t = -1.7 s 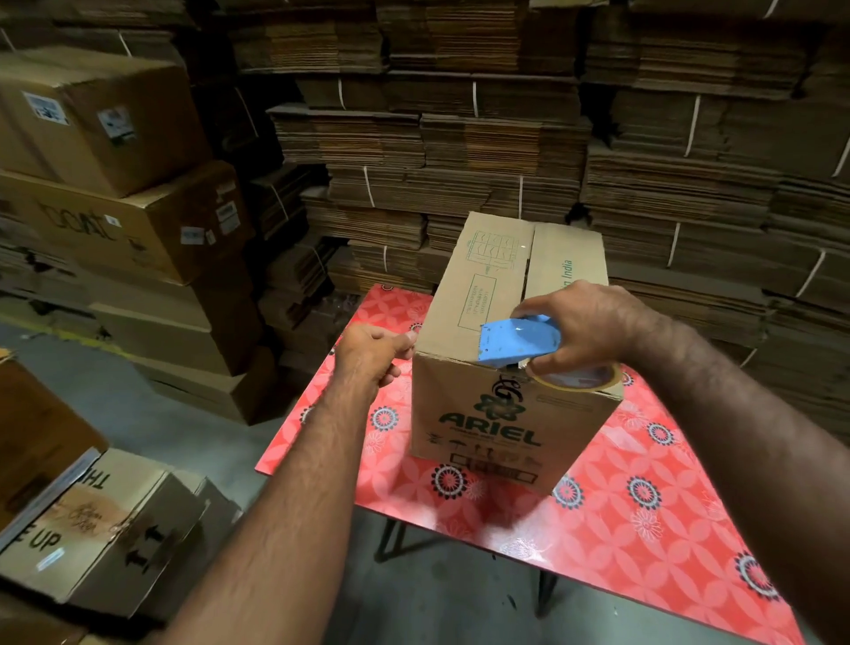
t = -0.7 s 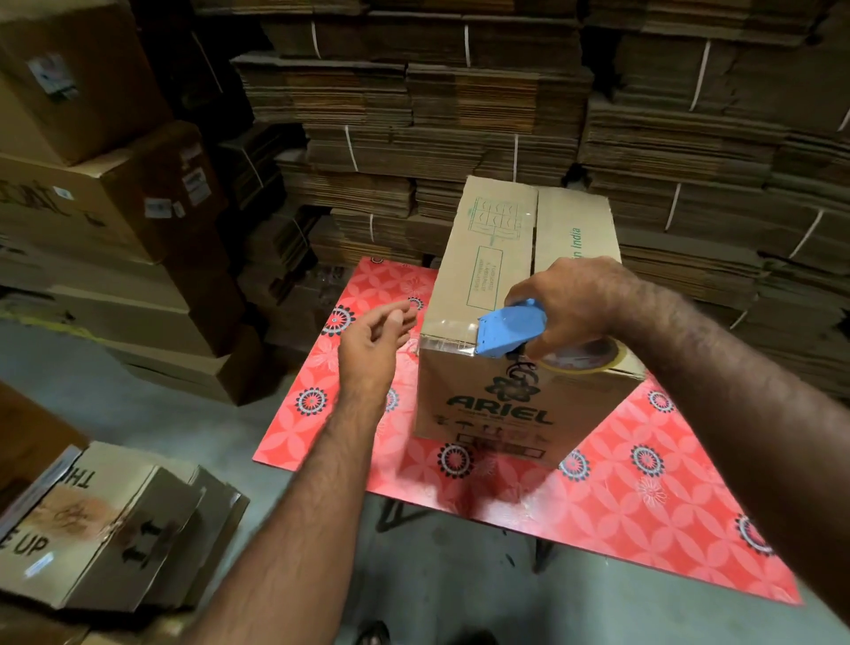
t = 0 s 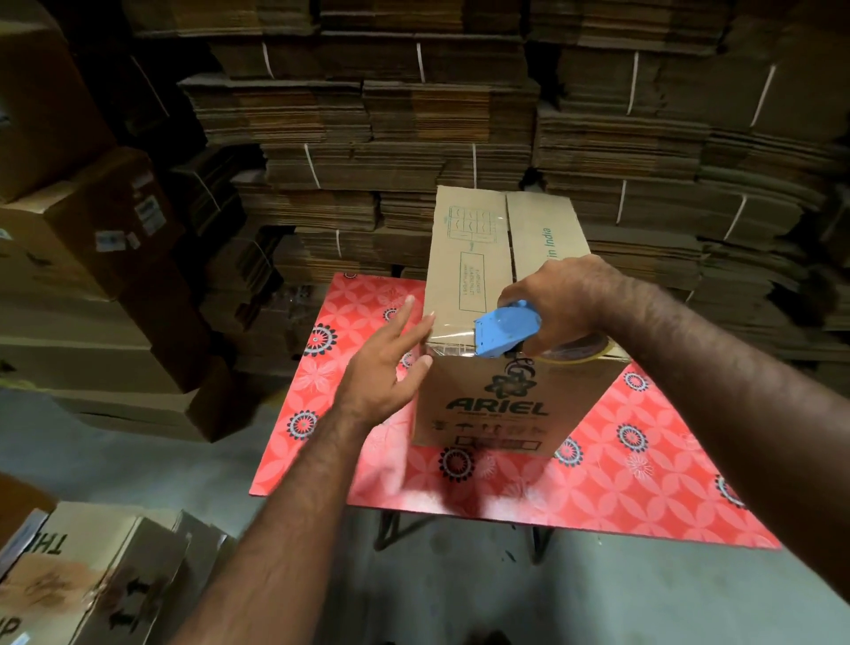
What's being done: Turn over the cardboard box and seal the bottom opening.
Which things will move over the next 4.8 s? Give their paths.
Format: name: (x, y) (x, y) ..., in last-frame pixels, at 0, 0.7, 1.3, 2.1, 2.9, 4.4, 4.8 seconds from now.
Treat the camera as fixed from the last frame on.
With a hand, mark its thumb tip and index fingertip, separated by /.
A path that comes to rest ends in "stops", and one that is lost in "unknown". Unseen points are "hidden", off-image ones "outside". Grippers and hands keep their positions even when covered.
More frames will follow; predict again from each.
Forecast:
blue tape dispenser with tape roll: (526, 331) (552, 332) (591, 336) (645, 340) (692, 348) (714, 370) (705, 375)
left hand: (426, 356)/(430, 314) (450, 350)/(459, 320) (482, 324)/(484, 293) (503, 317)/(501, 290) (533, 363)/(553, 334) (623, 385)/(627, 358) (624, 386)/(624, 357)
right hand: (517, 349)/(499, 304) (541, 342)/(511, 303) (569, 344)/(540, 308) (621, 352)/(592, 312) (661, 360)/(631, 313) (684, 382)/(663, 334) (676, 387)/(660, 341)

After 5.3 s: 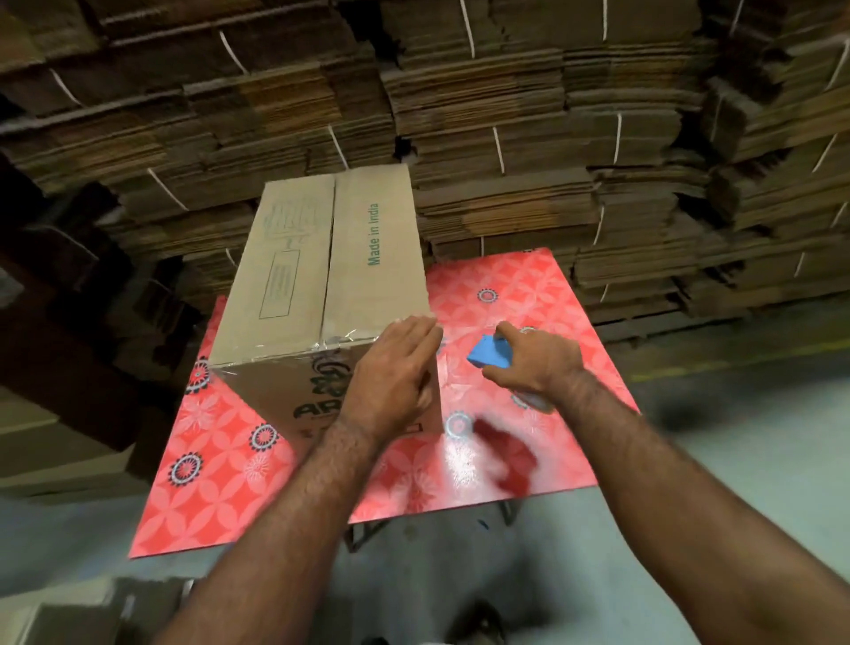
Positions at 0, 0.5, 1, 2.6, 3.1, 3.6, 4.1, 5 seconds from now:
blue tape dispenser with tape roll: (505, 362) (529, 408) (513, 421) stops
left hand: (417, 372)/(433, 335) (413, 374)/(434, 326) (407, 369)/(423, 316) (336, 338)/(372, 333) unknown
right hand: (485, 369)/(502, 339) (489, 401)/(514, 405) (493, 329)/(493, 315) (365, 394)/(433, 346) unknown

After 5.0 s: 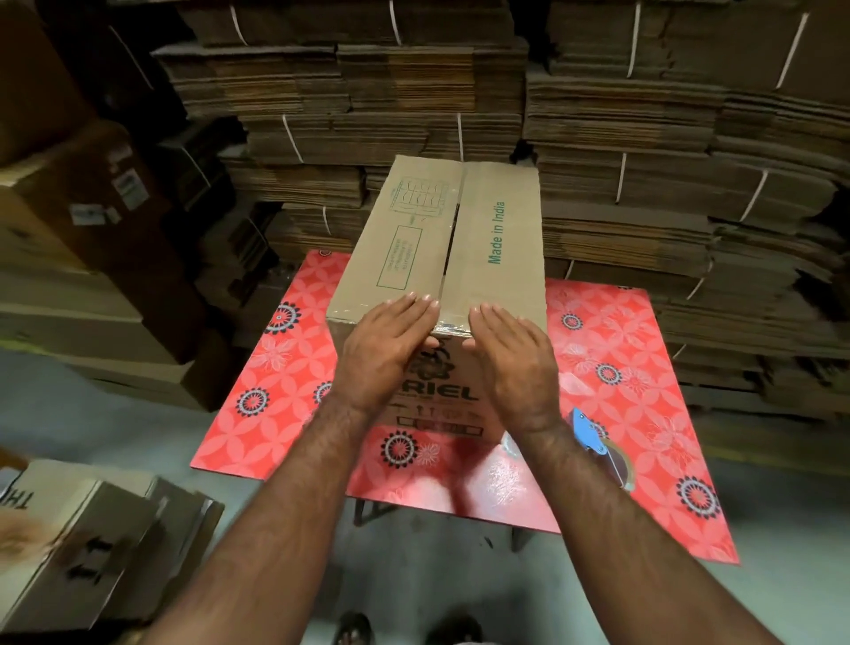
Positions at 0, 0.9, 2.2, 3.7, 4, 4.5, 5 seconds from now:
left hand: (422, 339)/(431, 305) (393, 324)/(396, 298) (321, 336)/(318, 289) (310, 320)/(341, 296) (326, 321)/(344, 298) (411, 331)/(424, 309) (409, 339)/(426, 312)
right hand: (475, 340)/(480, 313) (435, 326)/(441, 300) (361, 315)/(367, 294) (451, 349)/(437, 306) (456, 331)/(471, 306) (515, 346)/(514, 313) (521, 374)/(538, 352)

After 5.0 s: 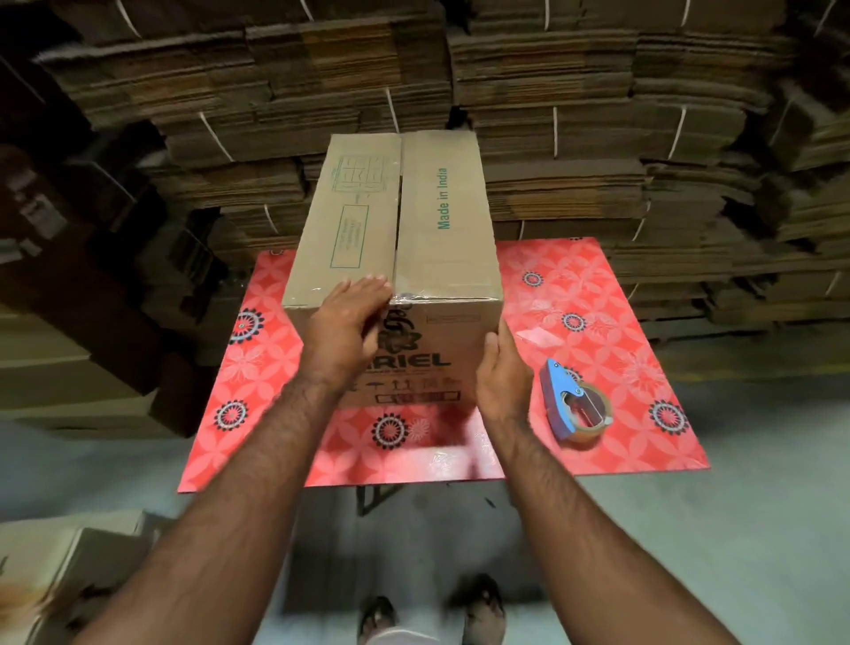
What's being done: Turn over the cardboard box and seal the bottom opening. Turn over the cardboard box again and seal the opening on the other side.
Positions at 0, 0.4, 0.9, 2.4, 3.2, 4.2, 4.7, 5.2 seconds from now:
brown Ariel cardboard box: (397, 269) (397, 269) (397, 269) (397, 269) (384, 261) (398, 251) (405, 246) (399, 263)
left hand: (377, 320)/(389, 290) (409, 305)/(388, 288) (300, 310)/(296, 284) (361, 198)/(361, 189) (377, 183)/(334, 180) (421, 233)/(366, 238) (350, 204)/(319, 197) (341, 238)/(327, 213)
right hand: (492, 333)/(504, 310) (465, 303)/(466, 282) (469, 304)/(466, 282) (451, 219)/(459, 202) (414, 241)/(459, 211) (354, 178)/(382, 169) (438, 191)/(461, 166) (443, 249)/(467, 227)

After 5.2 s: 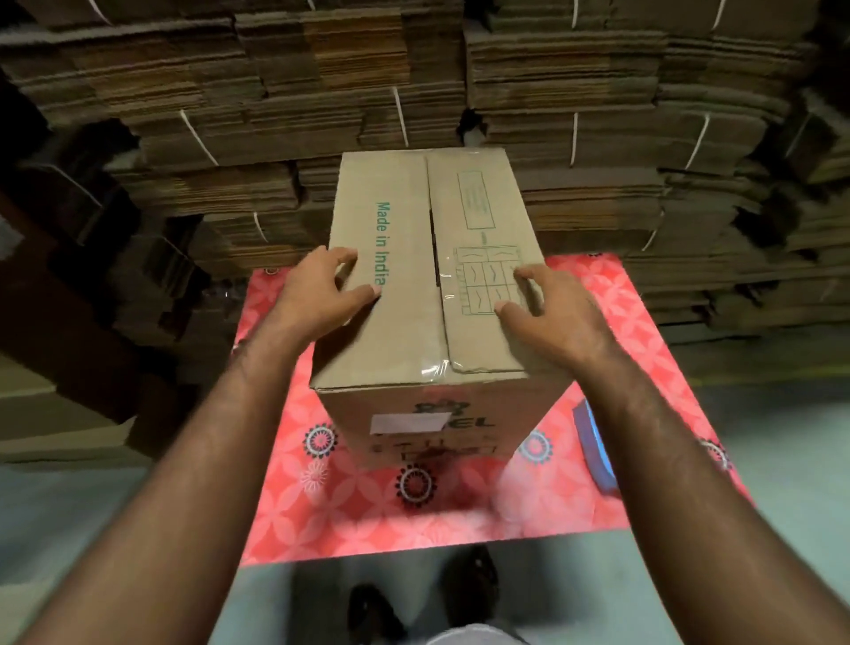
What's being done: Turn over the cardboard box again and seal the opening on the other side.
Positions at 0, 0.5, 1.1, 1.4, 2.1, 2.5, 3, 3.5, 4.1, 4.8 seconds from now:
blue tape dispenser with tape roll: (596, 448) (606, 447) (617, 445) (611, 437) (773, 349) (635, 316) (453, 297) (415, 300) (423, 292) (449, 316)
left hand: (374, 287)/(353, 253) (393, 318)/(357, 276) (552, 394)/(550, 392) (609, 468)/(607, 477) (607, 275)/(623, 291) (553, 192)/(566, 246) (405, 275)/(418, 278) (349, 256)/(378, 272) (371, 256)/(370, 269) (331, 311)/(334, 338)
right hand: (500, 303)/(518, 271) (505, 309)/(524, 273) (605, 438)/(630, 423) (604, 461)/(618, 411) (754, 400)/(773, 312) (600, 373)/(637, 269) (443, 351)/(460, 264) (402, 345)/(418, 258) (411, 328)/(425, 248) (456, 344)/(426, 288)

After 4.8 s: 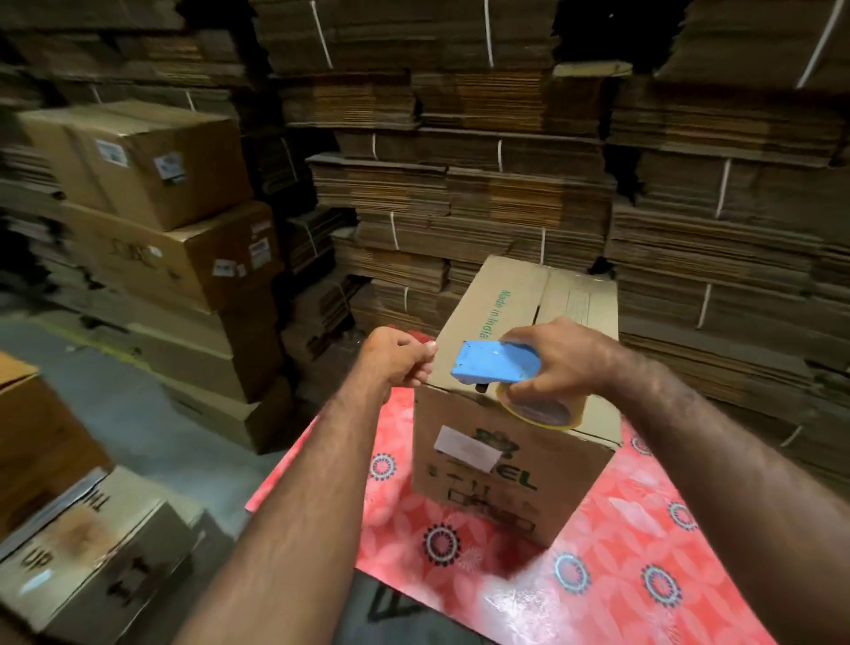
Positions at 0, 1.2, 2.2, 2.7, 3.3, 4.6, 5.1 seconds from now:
blue tape dispenser with tape roll: (511, 374) (508, 388) (502, 390) (496, 392) (549, 407) (582, 419) (653, 433)
left hand: (434, 346)/(429, 361) (409, 368)/(403, 380) (411, 373)/(413, 385) (434, 379)/(449, 363) (426, 390)/(446, 370) (473, 442)/(491, 386) (494, 446)/(519, 400)
right hand: (506, 386)/(503, 351) (497, 398)/(490, 364) (493, 403)/(484, 357) (467, 395)/(473, 354) (525, 406)/(520, 367) (548, 422)/(545, 381) (618, 436)/(605, 390)

